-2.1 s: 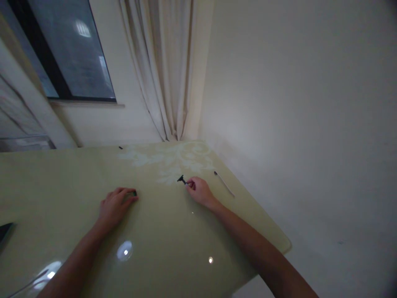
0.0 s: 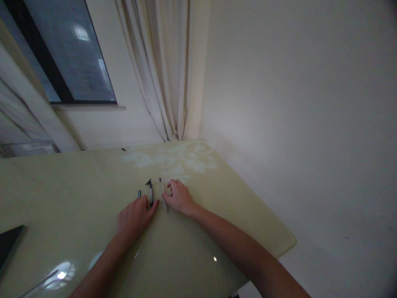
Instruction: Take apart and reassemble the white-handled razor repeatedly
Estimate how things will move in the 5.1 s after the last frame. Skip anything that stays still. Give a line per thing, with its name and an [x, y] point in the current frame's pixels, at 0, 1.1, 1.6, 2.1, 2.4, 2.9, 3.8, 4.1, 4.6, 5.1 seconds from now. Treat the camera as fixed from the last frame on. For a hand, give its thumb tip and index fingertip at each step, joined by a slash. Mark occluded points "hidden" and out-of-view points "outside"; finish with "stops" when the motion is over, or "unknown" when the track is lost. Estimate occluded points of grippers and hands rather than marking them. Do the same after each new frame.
white and black razor handle: [151, 195] [170, 200] [174, 205] [203, 179] [215, 174] [211, 177] [186, 193] [187, 193] [188, 194] [190, 200]
razor blade cartridge: [140, 194] [140, 194] [140, 194] [140, 194] [140, 194] [151, 195] [175, 199] stops
razor blade cartridge: [148, 182] [162, 200] [164, 201] [184, 189] [198, 180] [199, 180] stops
white toothbrush with dark bristles: [163, 194] [167, 186] stops
left hand: [157, 200]/[148, 210] [165, 204]/[165, 194] [167, 207]/[169, 195] [187, 195]/[186, 185] [202, 185]/[198, 178] [161, 189]/[160, 181] [173, 203]/[174, 192] [175, 206]/[174, 193] [176, 206]/[176, 193] [174, 199]/[177, 205]
right hand: [164, 195]/[167, 188] [171, 202]/[168, 213] [171, 200]/[175, 213] [204, 166]/[197, 181] [218, 160]/[211, 173] [212, 163]/[206, 177] [176, 195]/[173, 200] [176, 198]/[174, 202] [176, 198]/[174, 203] [178, 203]/[176, 201]

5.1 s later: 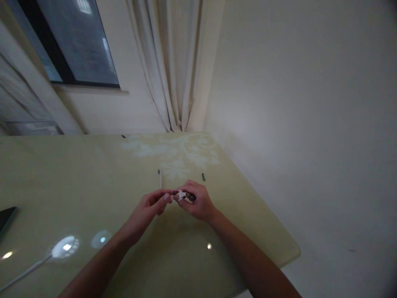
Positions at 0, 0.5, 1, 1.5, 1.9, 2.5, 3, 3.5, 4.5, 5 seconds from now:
white and black razor handle: [188, 196] [184, 203] [182, 195] [183, 195] [184, 196] [184, 196] [184, 193] [215, 178] stops
razor blade cartridge: [172, 196] [170, 198] [167, 191] [167, 192] [167, 193] [168, 196] [168, 191] [208, 169] stops
razor blade cartridge: [203, 176] [203, 176] [203, 176] [203, 176] [203, 176] [203, 176] [203, 176] [203, 176] [201, 176] [178, 194]
white toothbrush with dark bristles: [161, 183] [161, 183] [161, 183] [161, 183] [161, 183] [161, 183] [161, 183] [161, 183] [225, 169] [195, 178]
left hand: [171, 194]/[174, 199] [172, 198]/[176, 194] [168, 199]/[169, 184] [170, 200]/[170, 185] [171, 201]/[170, 185] [173, 203]/[171, 188] [170, 197]/[170, 185] [166, 194]/[157, 201] [202, 182]/[199, 172] [180, 200]/[175, 189]
right hand: [175, 199]/[174, 196] [172, 206]/[171, 195] [175, 196]/[177, 195] [176, 197]/[177, 197] [175, 198]/[177, 198] [175, 199]/[176, 198] [174, 196]/[177, 195] [210, 172]/[213, 176] [216, 160]/[211, 171] [183, 181]/[182, 186]

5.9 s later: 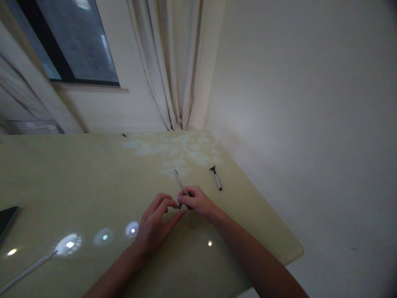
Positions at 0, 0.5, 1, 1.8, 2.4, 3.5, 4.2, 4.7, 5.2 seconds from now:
razor blade cartridge: [179, 205] [170, 195] [165, 190] [163, 189] [162, 189] [159, 188] [160, 189] [160, 190] [163, 191]
white toothbrush with dark bristles: [183, 188] [182, 191] [182, 189] [179, 189] [181, 188] [176, 194] [178, 191] stops
left hand: [180, 210]/[176, 209] [173, 200]/[171, 188] [167, 194]/[164, 183] stops
right hand: [177, 199]/[179, 202] [179, 190]/[177, 199] [178, 191]/[172, 185] [179, 190]/[174, 180] [179, 190]/[174, 181] [177, 194]/[171, 187] stops

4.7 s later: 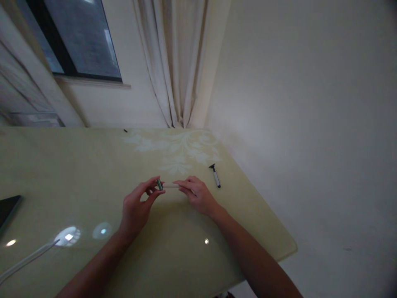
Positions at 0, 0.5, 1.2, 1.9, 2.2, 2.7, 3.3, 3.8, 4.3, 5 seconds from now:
razor blade cartridge: [160, 185] [162, 186] [163, 187] [162, 186] [161, 184] [161, 184] [161, 182] [202, 172] stops
white toothbrush with dark bristles: [178, 187] [179, 186] [179, 186] [179, 186] [180, 185] [180, 186] [213, 164] [229, 171] stops
left hand: [163, 189]/[159, 178] [165, 188]/[162, 178] [166, 190]/[165, 178] [165, 190]/[163, 178] [165, 189]/[162, 178] [164, 188]/[162, 177] [163, 185]/[160, 174] [203, 177]/[203, 170] [203, 178]/[201, 173] [203, 178]/[201, 173]
right hand: [177, 189]/[171, 183] [177, 188]/[172, 182] [179, 186]/[173, 180] [177, 189]/[173, 182] [177, 188]/[173, 182] [177, 188]/[173, 182] [207, 164]/[201, 160] [225, 173]/[222, 174] stops

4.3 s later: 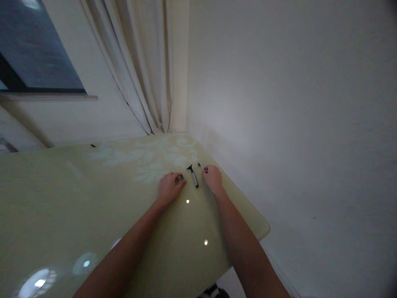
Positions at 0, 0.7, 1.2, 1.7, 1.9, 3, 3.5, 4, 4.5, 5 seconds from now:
white and black razor handle: [194, 178] [194, 178] [195, 171] [193, 172] [192, 172] [130, 196] [130, 196] [130, 196] [131, 191] [150, 205]
razor blade cartridge: [189, 166] [189, 166] [189, 167] [190, 166] [189, 166] [126, 183] [126, 183] [126, 183] [130, 177] [134, 201]
razor blade cartridge: [182, 177] [182, 177] [183, 179] [178, 178] [176, 178] [103, 201] [105, 198] [101, 200] stops
white toothbrush with dark bristles: [203, 170] [203, 171] [202, 172] [200, 175] [200, 175] [200, 175] [193, 174] [145, 183] [147, 191] [145, 188]
left hand: [184, 180]/[182, 175] [184, 180]/[183, 176] [180, 175]/[181, 179] [181, 178]/[182, 173] [178, 181]/[177, 176] [108, 202]/[111, 196] [110, 199]/[110, 193] [136, 203]/[123, 210] [133, 202]/[130, 213] [134, 207]/[136, 192]
right hand: [205, 171]/[203, 172] [206, 171]/[204, 171] [190, 167]/[190, 171] [185, 173]/[185, 177] [192, 173]/[193, 171] [141, 186]/[142, 183] [200, 175]/[198, 173] [151, 188]/[148, 183] [148, 189]/[150, 192] [143, 199]/[144, 209]

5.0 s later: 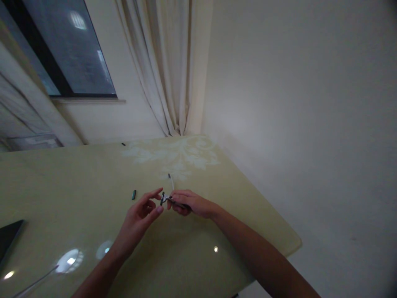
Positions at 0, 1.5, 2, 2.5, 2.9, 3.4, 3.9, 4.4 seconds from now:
white and black razor handle: [177, 204] [218, 168] [209, 174] [197, 182] [187, 185] stops
razor blade cartridge: [163, 198] [205, 180] stops
razor blade cartridge: [134, 195] [134, 195] [134, 195] [141, 193] [172, 191] [175, 191] [177, 193] [174, 188]
left hand: [162, 204]/[161, 189] [197, 187]/[198, 176] [131, 196]/[129, 186] [136, 194]/[137, 197] [168, 193]/[167, 193] [173, 198]/[174, 192] [178, 200]/[177, 188] [172, 192]/[169, 186]
right hand: [171, 197]/[170, 207] [221, 156]/[216, 165] [210, 160]/[205, 170] [196, 168]/[190, 181] [175, 190]/[176, 189] [180, 186]/[177, 188] [179, 188]/[180, 190] [177, 190]/[178, 190]

